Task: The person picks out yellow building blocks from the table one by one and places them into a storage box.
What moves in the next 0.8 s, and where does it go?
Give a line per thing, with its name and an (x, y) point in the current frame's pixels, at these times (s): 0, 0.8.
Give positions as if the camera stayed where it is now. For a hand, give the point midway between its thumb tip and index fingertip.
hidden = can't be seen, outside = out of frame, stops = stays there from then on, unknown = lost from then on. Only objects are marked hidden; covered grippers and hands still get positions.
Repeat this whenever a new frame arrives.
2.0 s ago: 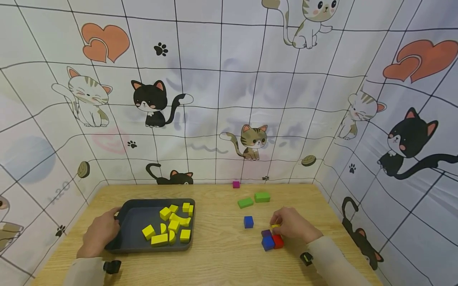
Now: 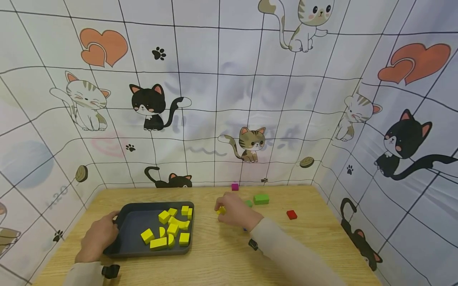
small yellow building block: (221, 211) (169, 213)
right hand: (221, 215) (171, 218)

